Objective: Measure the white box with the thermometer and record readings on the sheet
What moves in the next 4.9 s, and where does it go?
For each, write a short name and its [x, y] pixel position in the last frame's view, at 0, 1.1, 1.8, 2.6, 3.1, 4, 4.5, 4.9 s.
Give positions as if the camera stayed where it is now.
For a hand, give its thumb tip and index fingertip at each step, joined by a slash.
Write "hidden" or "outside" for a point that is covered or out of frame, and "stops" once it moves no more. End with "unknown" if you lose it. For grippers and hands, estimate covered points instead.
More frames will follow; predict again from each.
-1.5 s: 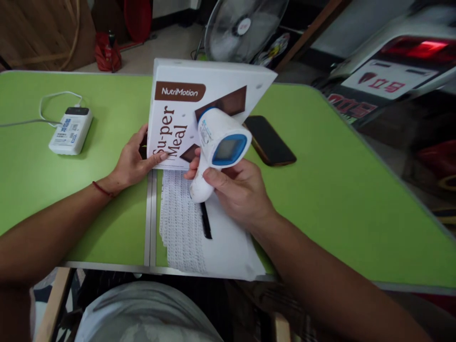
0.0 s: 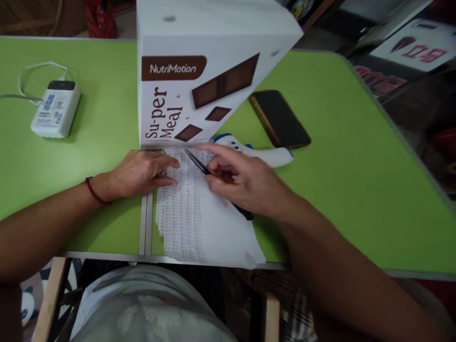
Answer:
black pen: [217, 182] [241, 175] [237, 177] [236, 179] [242, 180] [243, 179] [242, 180] [239, 181]
right hand: [206, 180]/[190, 157] [197, 167]/[197, 170] [197, 169]/[195, 172] [196, 169]/[195, 173] [200, 168]/[199, 171] [201, 168]/[200, 171] [201, 169]/[201, 172] [198, 170]/[196, 172]

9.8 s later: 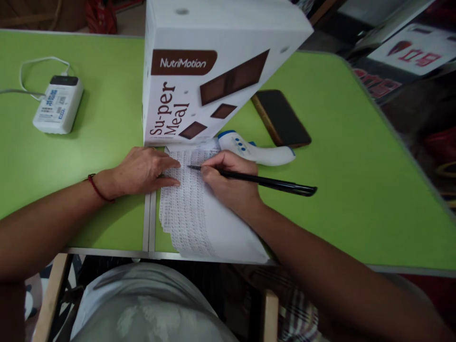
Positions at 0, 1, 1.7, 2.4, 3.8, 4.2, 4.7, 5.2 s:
white NutriMotion box: [212, 70] [212, 70] [212, 70] [212, 70] hidden [206, 77] [207, 88] [209, 86]
white and blue infrared thermometer: [253, 152] [253, 152] [253, 152] [253, 152] [238, 150] outside [228, 131] [229, 131]
black pen: [252, 179] [246, 181] [248, 179] [251, 178] [209, 199] stops
right hand: [204, 169]/[203, 171] [200, 172]/[198, 174] [202, 169]/[201, 172] [204, 169]/[204, 172] [250, 161]/[239, 142] [293, 129]/[326, 90] [203, 149]/[200, 139] [201, 151]/[202, 148]

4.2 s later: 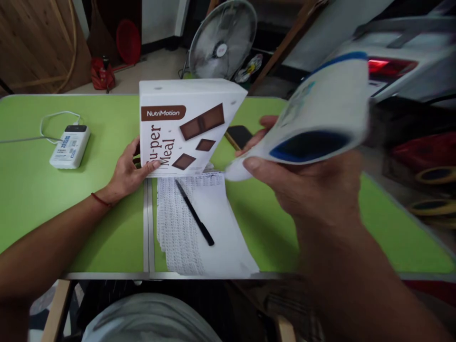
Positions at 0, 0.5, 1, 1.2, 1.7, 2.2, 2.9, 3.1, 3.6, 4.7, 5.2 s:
white and blue infrared thermometer: [310, 128] [203, 164] [204, 164] [207, 164] [207, 163] [206, 164] [225, 177] [224, 175] [234, 176] stops
black pen: [195, 213] [195, 213] [195, 213] [195, 213] [195, 213] [195, 213] [195, 213] [195, 213] [195, 214] [228, 189] [231, 185]
left hand: [161, 162]/[153, 140] [160, 164]/[157, 148] [161, 165]/[159, 147] [163, 166]/[160, 148] [163, 167]/[161, 150] [162, 168]/[160, 149] [156, 163]/[146, 134] [157, 162]/[146, 136] [166, 172]/[152, 153] [172, 197]/[170, 189] [169, 198]/[168, 190]
right hand: [243, 163]/[256, 139] [188, 178]/[186, 170] [187, 178]/[188, 176] [189, 177]/[186, 174] [192, 176]/[185, 172] [189, 176]/[186, 175] [227, 192]/[217, 174] [231, 186]/[223, 176] [187, 205]/[193, 201] [195, 185]/[194, 182] [199, 182]/[199, 186]

